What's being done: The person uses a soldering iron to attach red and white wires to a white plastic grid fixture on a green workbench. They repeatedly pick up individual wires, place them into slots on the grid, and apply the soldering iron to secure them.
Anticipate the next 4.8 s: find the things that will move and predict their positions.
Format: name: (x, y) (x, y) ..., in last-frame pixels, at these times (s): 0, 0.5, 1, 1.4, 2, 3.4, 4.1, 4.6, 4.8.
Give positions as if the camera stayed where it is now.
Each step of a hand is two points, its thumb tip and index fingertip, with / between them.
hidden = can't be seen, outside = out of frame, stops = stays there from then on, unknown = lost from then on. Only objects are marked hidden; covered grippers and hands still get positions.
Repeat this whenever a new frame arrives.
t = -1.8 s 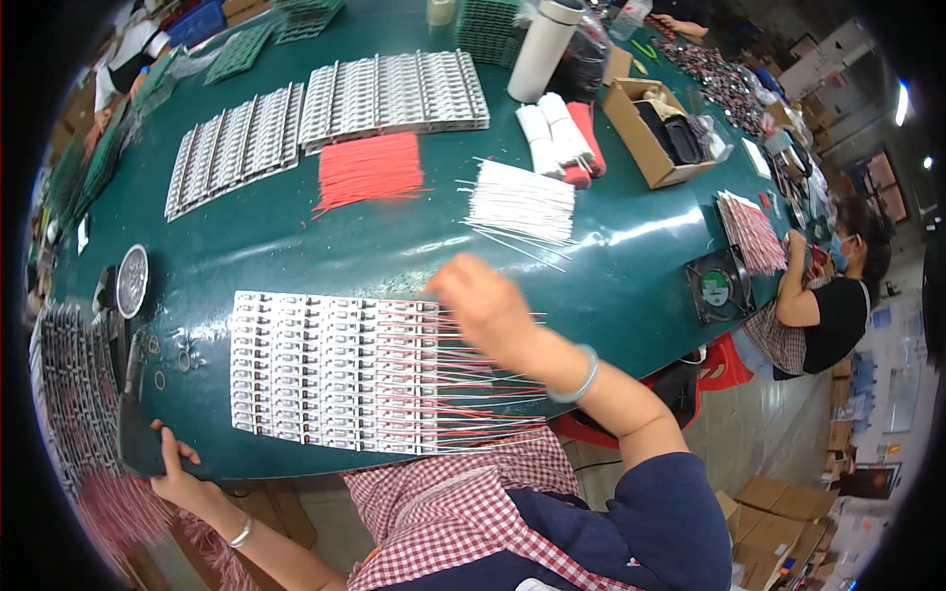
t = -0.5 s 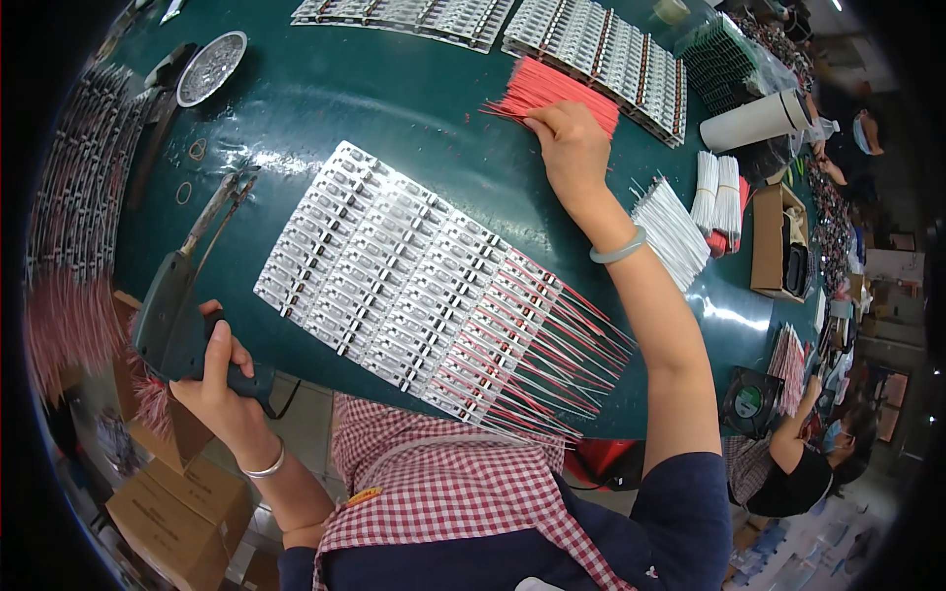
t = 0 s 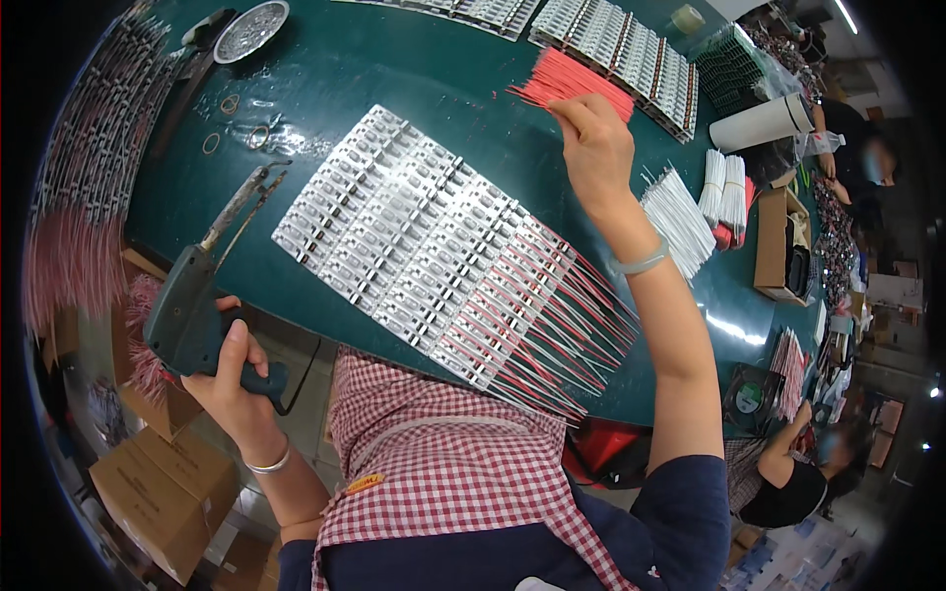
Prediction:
dark green soldering gun: (189, 295) (194, 333) (208, 346) (255, 402) (355, 439) (246, 406) (168, 77) (296, 411) (326, 428)
thin red wire: hidden hidden (556, 99) (481, 255) (445, 340) (448, 345) (447, 348) (447, 345) (439, 344)
left hand: (235, 323)/(211, 294) (240, 360)/(212, 328) (258, 376)/(229, 340) (304, 430)/(277, 390) (375, 460)/(361, 442) (287, 419)/(257, 397) (203, 90)/(197, 92) (328, 438)/(306, 405) (352, 449)/(339, 429)
right hand: (554, 113)/(554, 109) (551, 99)/(552, 94) (560, 99)/(560, 97) (496, 261)/(498, 256) (457, 349)/(461, 349) stops

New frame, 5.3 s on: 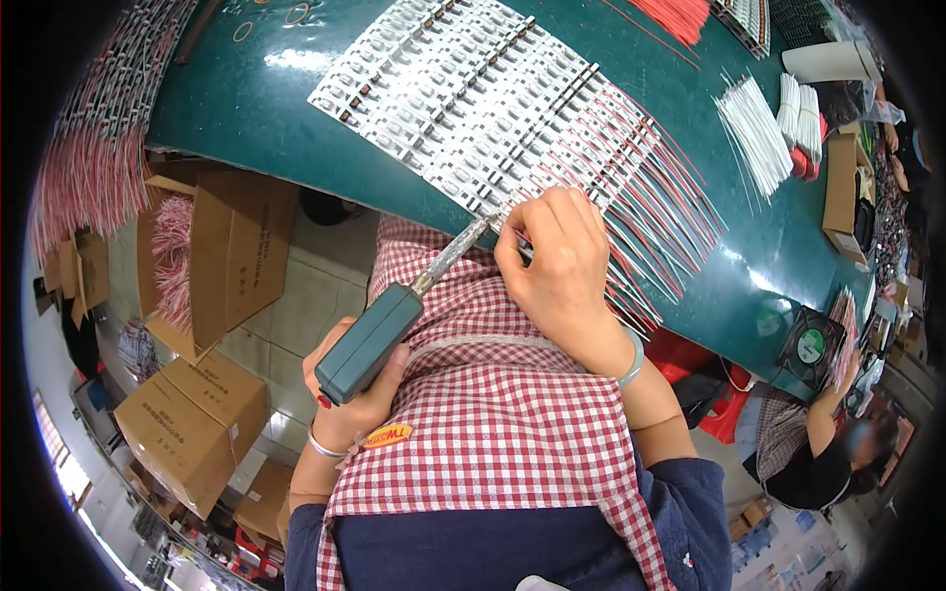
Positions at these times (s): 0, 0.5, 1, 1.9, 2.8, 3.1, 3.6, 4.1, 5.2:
dark green soldering gun: (378, 329) (298, 297) (292, 238) (364, 332) (293, 244) (296, 213) (291, 184) (282, 191) (346, 318)
small bunch of white wires: hidden hidden hidden hidden hidden (751, 134) (745, 121) (777, 126) (439, 180)
left hand: (401, 353)/(388, 331) (349, 336)/(333, 301) (332, 299)/(334, 250) (387, 362)/(375, 340) (316, 310)/(331, 273) (320, 277)/(333, 241) (322, 247)/(334, 211) (316, 257)/(326, 216) (371, 338)/(356, 319)
right hand: (514, 226)/(522, 230) (512, 227)/(522, 230) (514, 233)/(522, 234) (511, 229)/(522, 230) (516, 232)/(525, 229) (728, 152)/(739, 139) (738, 133)/(740, 125) (720, 111)/(715, 105) (478, 198)/(454, 176)

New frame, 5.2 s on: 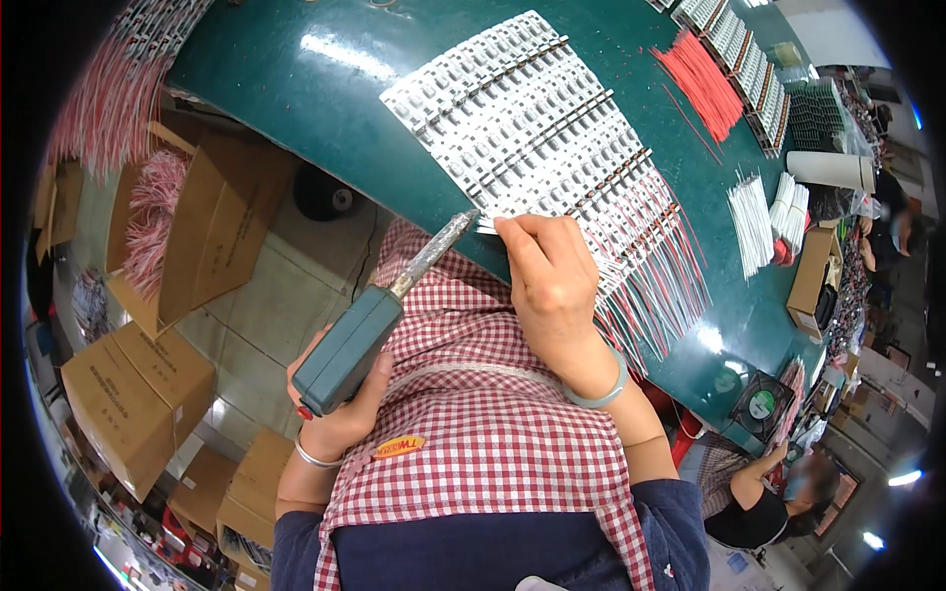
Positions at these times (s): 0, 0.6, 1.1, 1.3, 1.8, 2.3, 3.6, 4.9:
dark green soldering gun: (359, 335) (372, 330) (375, 329) (365, 332) (360, 327) (379, 320) (373, 321) (370, 321)
small bunch of white wires: (494, 222) (491, 222) (492, 222) (493, 223) (502, 220) (503, 215) (502, 213) (510, 211)
left hand: (382, 360)/(371, 338) (388, 354)/(379, 335) (390, 350)/(383, 335) (384, 353)/(375, 336) (382, 354)/(371, 332) (393, 345)/(386, 325) stops
right hand: (518, 244)/(506, 220) (516, 256)/(506, 219) (516, 255)/(506, 219) (516, 256)/(506, 221) (526, 251)/(519, 217) (523, 248)/(519, 210) (522, 248)/(517, 211) (528, 242)/(527, 208)

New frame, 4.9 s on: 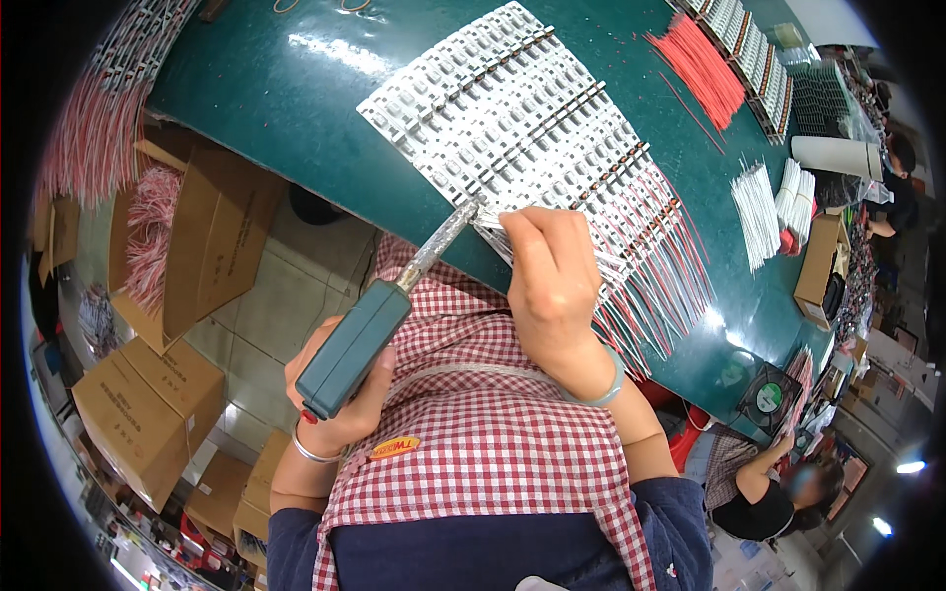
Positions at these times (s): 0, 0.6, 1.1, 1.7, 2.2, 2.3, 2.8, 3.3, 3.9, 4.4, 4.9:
dark green soldering gun: (364, 332) (383, 321) (364, 331) (378, 321) (392, 313) (392, 313) (376, 319) (392, 306) (388, 308) (387, 310) (317, 282)
small bunch of white wires: (495, 217) (504, 213) (503, 210) (516, 203) (513, 204) (514, 204) (514, 201) (527, 195) stops
left hand: (383, 359)/(373, 338) (395, 343)/(390, 325) (384, 353)/(376, 334) (394, 344)/(387, 322) (404, 332)/(399, 314) (405, 331)/(400, 313) (392, 344)/(383, 317) (408, 328)/(401, 307) (403, 327)/(400, 307) (404, 330)/(399, 308) (379, 344)/(356, 288)
right hand: (519, 246)/(514, 213) (526, 243)/(522, 207) (527, 244)/(521, 205) (542, 233)/(533, 201) (536, 234)/(530, 199) (537, 235)/(531, 200) (537, 235)/(531, 199) (550, 214)/(543, 195) (547, 228)/(543, 195) stops

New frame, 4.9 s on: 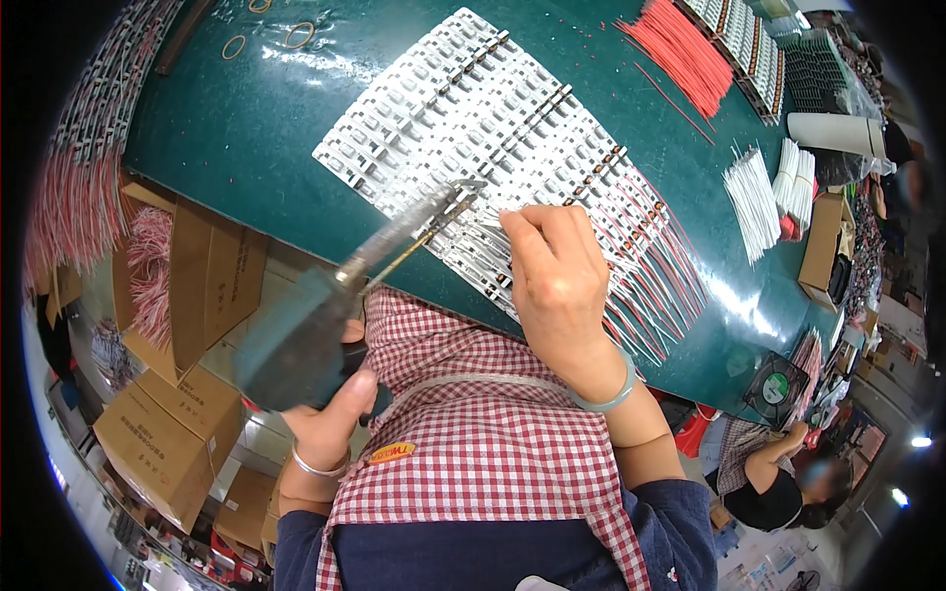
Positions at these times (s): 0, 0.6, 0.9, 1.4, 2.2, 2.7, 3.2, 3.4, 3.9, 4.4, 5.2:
dark green soldering gun: (303, 325) (359, 318) (379, 319) (381, 321) (386, 311) (386, 310) (374, 308) (389, 303) (398, 299) (377, 307) (403, 288)
small bunch of white wires: (498, 216) (509, 204) (507, 204) (505, 204) (517, 193) (517, 194) (525, 190) (529, 181) (525, 182) (528, 181) (539, 174)
left hand: (366, 377)/(341, 324) (398, 369)/(381, 321) (411, 355)/(398, 334) (407, 356)/(398, 336) (415, 350)/(404, 324) (411, 351)/(402, 323) (411, 353)/(400, 327) (418, 341)/(409, 313) (417, 338)/(409, 313) (412, 348)/(402, 319) (424, 327)/(417, 301)
right hand: (524, 248)/(515, 214) (535, 224)/(525, 204) (531, 236)/(524, 201) (529, 237)/(523, 204) (543, 227)/(535, 191) (541, 227)/(534, 192) (547, 226)/(543, 189) (552, 205)/(545, 181) (548, 217)/(543, 181) (553, 220)/(546, 182) (561, 209)/(558, 176)

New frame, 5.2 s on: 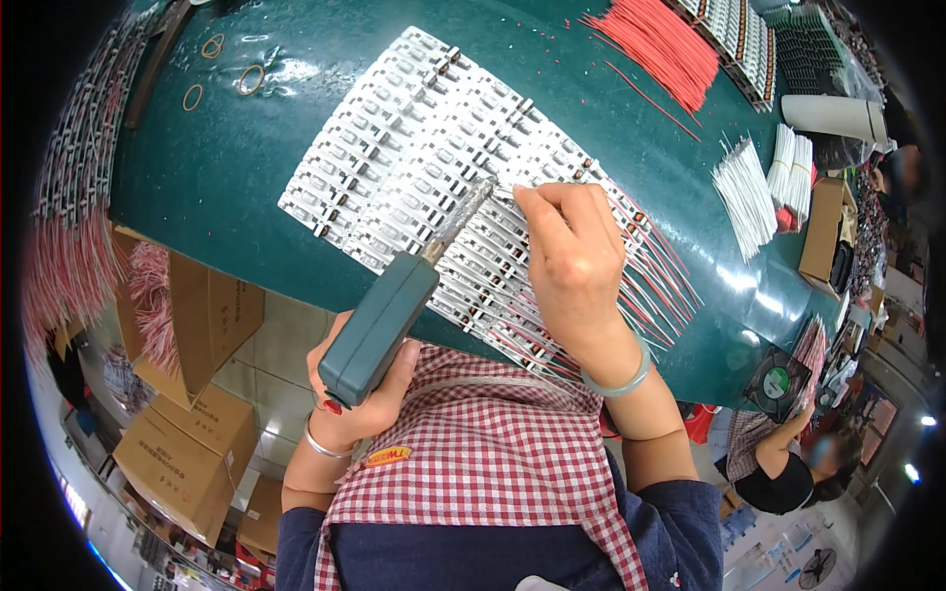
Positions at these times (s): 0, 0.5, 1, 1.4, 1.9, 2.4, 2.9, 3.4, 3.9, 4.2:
dark green soldering gun: (387, 312) (370, 319) (384, 309) (393, 302) (378, 311) (388, 299) (403, 288) (380, 302) (399, 279) (410, 272)
small bunch of white wires: (510, 189) (511, 190) (516, 180) (516, 180) (516, 182) (525, 171) (523, 170) (524, 171) (535, 160) (533, 160)
left hand: (410, 347)/(401, 324) (405, 353)/(395, 333) (411, 344)/(401, 326) (416, 340)/(408, 316) (414, 350)/(402, 328) (421, 341)/(411, 315) (425, 332)/(418, 303) (415, 347)/(401, 319) (430, 328)/(419, 299) (434, 321)/(423, 292)
right hand: (536, 222)/(529, 190) (537, 225)/(528, 191) (543, 218)/(533, 181) (540, 218)/(533, 181) (541, 210)/(530, 184) (547, 209)/(541, 175) (543, 207)/(538, 172) (543, 205)/(538, 175) (559, 192)/(551, 164) (554, 193)/(549, 165)

